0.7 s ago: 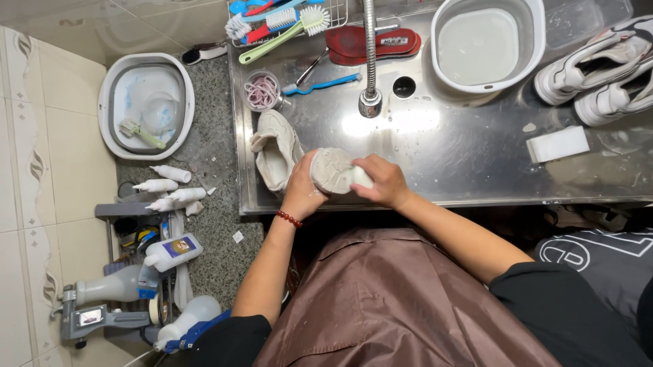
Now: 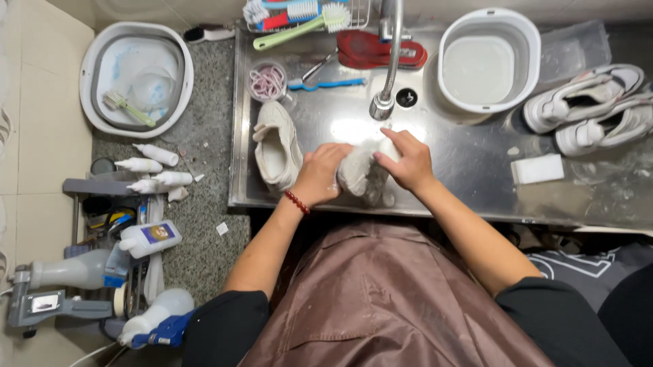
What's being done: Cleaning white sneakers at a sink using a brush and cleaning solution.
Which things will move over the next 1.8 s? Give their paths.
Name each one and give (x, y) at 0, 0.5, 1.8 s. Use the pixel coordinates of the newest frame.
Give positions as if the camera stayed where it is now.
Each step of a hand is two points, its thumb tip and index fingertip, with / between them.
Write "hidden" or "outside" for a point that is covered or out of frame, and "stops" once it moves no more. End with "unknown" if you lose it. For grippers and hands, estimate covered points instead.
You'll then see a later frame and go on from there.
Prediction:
white sneaker: (355, 169) (364, 162) (398, 155)
white cleaning sponge: (387, 151) (378, 164) (430, 161)
left hand: (338, 184)/(354, 152) (348, 179)/(365, 141) (394, 181)/(389, 138)
right hand: (372, 161)/(380, 135) (367, 169)/(377, 140) (413, 161)/(433, 138)

